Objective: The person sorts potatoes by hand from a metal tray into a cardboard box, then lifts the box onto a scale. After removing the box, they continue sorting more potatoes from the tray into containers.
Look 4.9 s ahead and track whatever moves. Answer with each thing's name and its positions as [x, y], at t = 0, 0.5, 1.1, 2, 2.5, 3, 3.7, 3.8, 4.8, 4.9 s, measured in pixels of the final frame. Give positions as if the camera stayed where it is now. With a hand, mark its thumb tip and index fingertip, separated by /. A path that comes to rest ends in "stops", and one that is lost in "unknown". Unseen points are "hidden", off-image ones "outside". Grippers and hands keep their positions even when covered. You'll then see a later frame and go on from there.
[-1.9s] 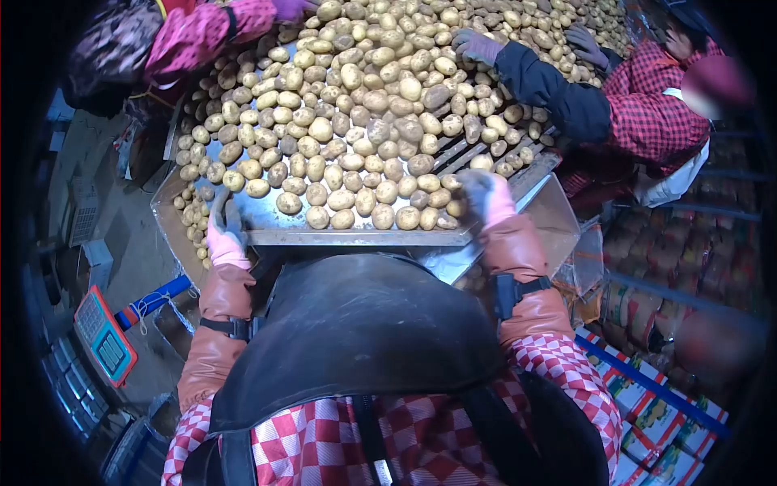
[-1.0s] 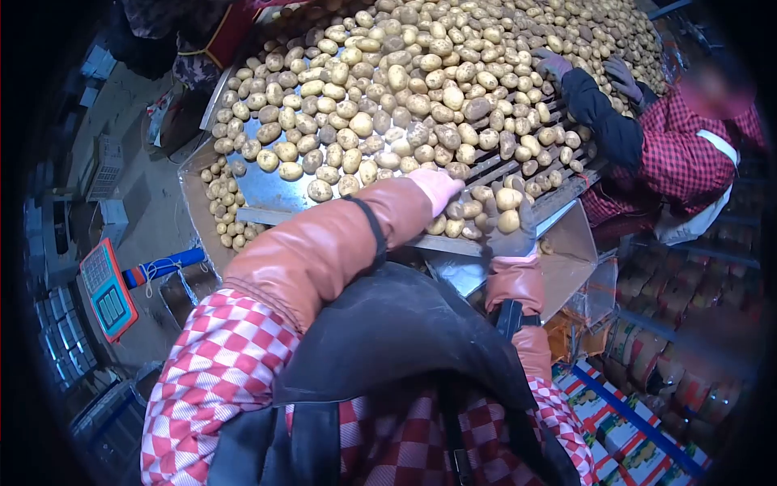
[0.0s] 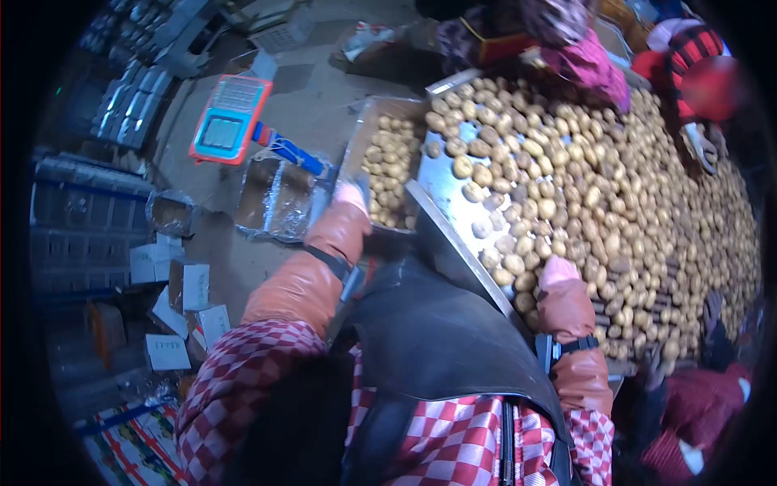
yellow potato: hidden hidden hidden hidden hidden hidden [382, 123] [435, 116] hidden hidden
left hand: [354, 171]/[358, 174] [376, 204]/[375, 198] [381, 196]/[388, 179] [383, 218]/[397, 209] [387, 145]/[399, 133] [392, 142]/[400, 133] [384, 133]/[385, 121] [403, 118]/[413, 116] [375, 182]/[376, 185] [392, 149]/[395, 158]
right hand: [560, 293]/[563, 284] [551, 250]/[554, 240] [523, 255]/[540, 249] [508, 253]/[521, 251] stops

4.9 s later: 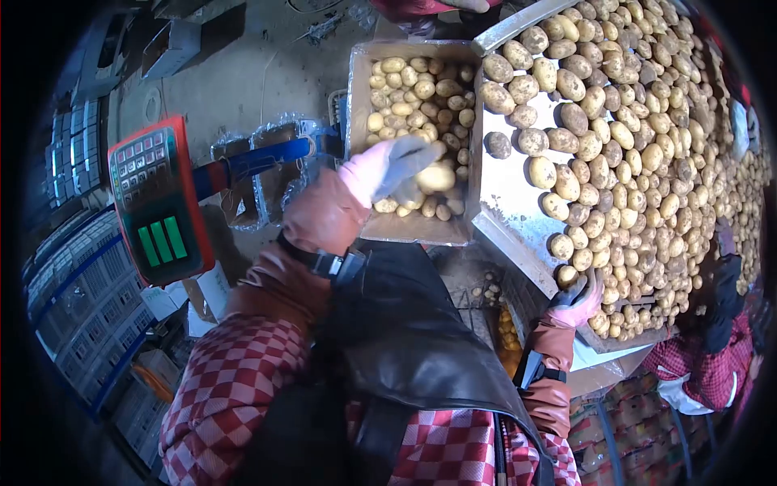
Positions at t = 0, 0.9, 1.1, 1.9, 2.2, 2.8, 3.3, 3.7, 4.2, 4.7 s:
left hand: [431, 157]/[433, 160] [433, 138]/[422, 121] [426, 136]/[424, 117] [421, 161]/[418, 149] [413, 161]/[425, 160] [447, 90]/[440, 86] [374, 159]/[376, 144] [421, 193]/[414, 164] [353, 211]/[361, 205] [460, 264]/[464, 241]

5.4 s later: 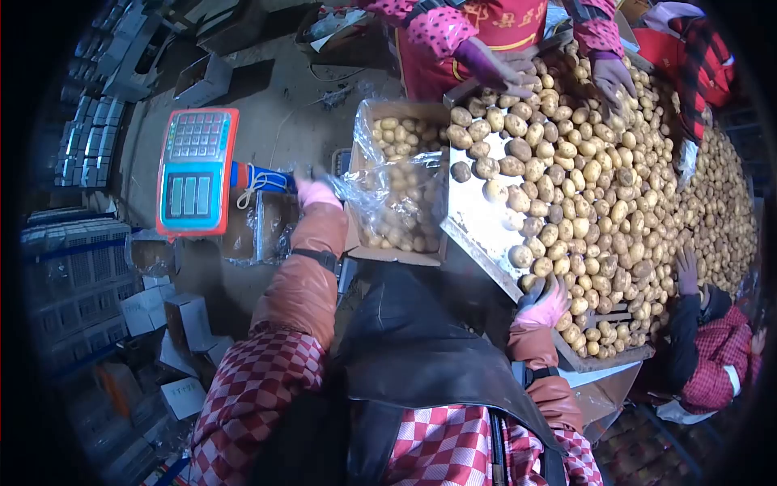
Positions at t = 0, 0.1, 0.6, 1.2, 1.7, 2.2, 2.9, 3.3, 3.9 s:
empty white cardboard box with plastic lining: [277, 225] [277, 225] [277, 225] [277, 225] [277, 225] [277, 225] [277, 225] [285, 221] [276, 267]
clear plastic liner bag: [386, 182] [397, 181] [407, 174] [402, 173] [396, 178] stops
left hand: [321, 163]/[318, 162] [344, 133]/[332, 132] [396, 193]/[401, 193] [372, 220]/[376, 198] [321, 370]/[319, 362] [323, 382]/[318, 376] [294, 292]/[295, 290] [316, 269]/[317, 267] [307, 328]/[307, 327]
right hand: [542, 281]/[556, 274] [542, 281]/[556, 273] [544, 283]/[557, 273] [539, 282]/[553, 271] [540, 272]/[555, 259] [537, 273]/[559, 258] [509, 264]/[524, 240] [506, 261]/[519, 238] [510, 261]/[526, 243]

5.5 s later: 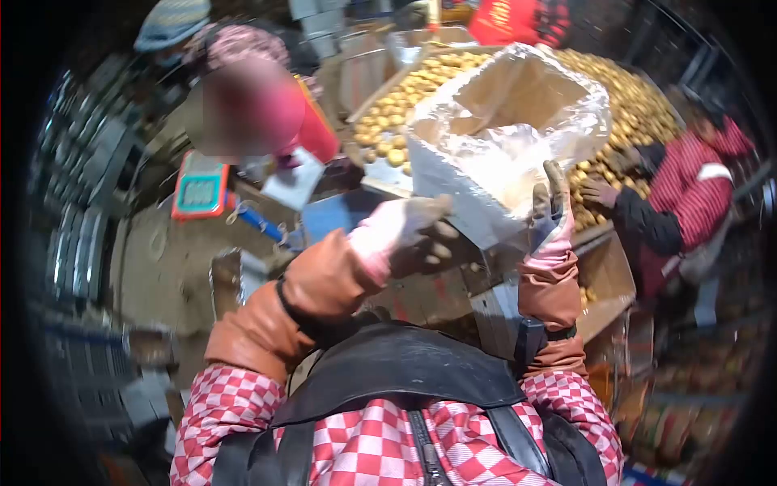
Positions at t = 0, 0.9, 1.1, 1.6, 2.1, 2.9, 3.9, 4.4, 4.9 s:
empty white cardboard box with plastic lining: [510, 140] [547, 152] [536, 154] [522, 146] [512, 143] [503, 140] [498, 125] [323, 279] [341, 248]
left hand: [441, 195]/[449, 212] [459, 175]/[460, 170] [446, 186]/[443, 179] [512, 79]/[508, 76] [548, 116]/[553, 112] [547, 109]/[545, 112] [472, 86]/[453, 81] [250, 253]/[244, 249] [294, 247]/[295, 249]
right hand: [540, 187]/[550, 167] [535, 258]/[535, 249] [528, 266]/[528, 261] [587, 195]/[588, 185] [536, 226]/[536, 211] [541, 228]/[539, 210] [538, 217]/[535, 209] [534, 221]/[533, 213] [534, 227]/[534, 216]

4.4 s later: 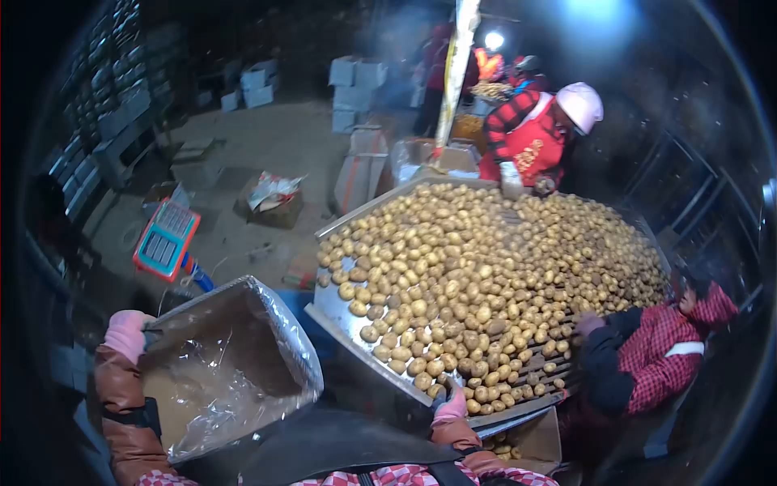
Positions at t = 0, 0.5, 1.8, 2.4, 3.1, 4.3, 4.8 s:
empty white cardboard box with plastic lining: [225, 371] [265, 343] [300, 282] [295, 264] stops
left hand: [161, 334]/[160, 327] [217, 330]/[219, 330] [292, 290]/[291, 281] [324, 280]/[339, 260] [384, 270]/[391, 259] [420, 263]/[416, 244] [417, 281]/[418, 250]
right hand: [445, 387]/[450, 378] [447, 391]/[452, 379] [489, 314]/[490, 302] [463, 215]/[444, 175] [530, 206]/[518, 158] [463, 289]/[468, 280] [509, 227]/[529, 221]

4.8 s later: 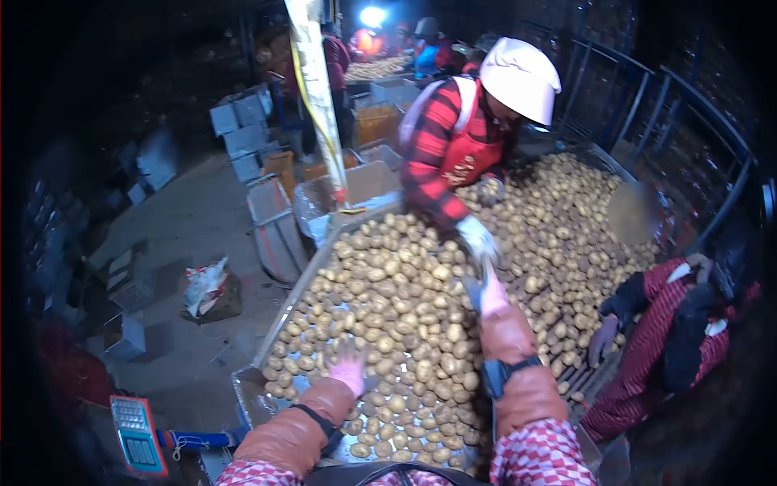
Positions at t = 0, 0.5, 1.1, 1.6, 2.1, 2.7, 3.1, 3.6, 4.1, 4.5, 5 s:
left hand: [384, 381]/[369, 344] [410, 433]/[412, 403] [393, 429]/[394, 399] [356, 432]/[350, 409] [297, 485]/outside [299, 476]/[296, 480] [298, 449]/[294, 448] [363, 423]/[354, 419] [385, 404]/[378, 375] [380, 406]/[376, 382] [384, 407]/[376, 383]

